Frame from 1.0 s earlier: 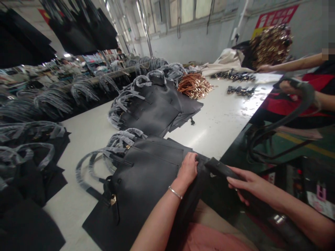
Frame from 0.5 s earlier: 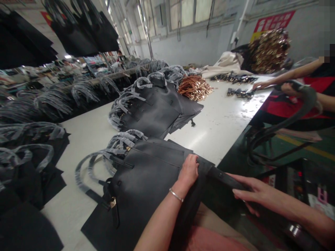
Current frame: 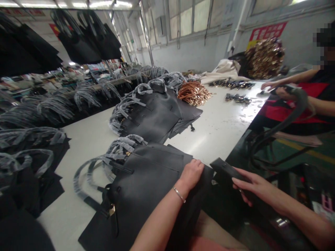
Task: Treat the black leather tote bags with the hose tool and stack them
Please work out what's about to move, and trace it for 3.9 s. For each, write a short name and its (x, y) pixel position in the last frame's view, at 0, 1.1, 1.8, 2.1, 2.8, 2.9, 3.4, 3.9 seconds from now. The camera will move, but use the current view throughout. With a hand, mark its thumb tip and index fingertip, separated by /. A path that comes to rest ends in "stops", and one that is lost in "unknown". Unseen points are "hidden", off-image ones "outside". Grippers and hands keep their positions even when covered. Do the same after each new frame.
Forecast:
black hose tool with flat nozzle: (248, 192) (241, 174) (246, 182) (254, 186) (268, 198) (270, 199) (247, 189) (209, 174)
left hand: (201, 169)/(204, 171) (197, 161)/(199, 159) (198, 163)/(200, 160) (198, 163)/(200, 159) (214, 171)/(214, 174) (215, 167)/(216, 170) (187, 169)/(183, 158) (213, 208)/(200, 182)
right hand: (231, 178)/(225, 167) (221, 163)/(219, 162) (221, 170)/(223, 173) (229, 174)/(228, 173) (249, 179)/(246, 171) (250, 180)/(248, 172) (227, 178)/(222, 170) (197, 175)/(197, 161)

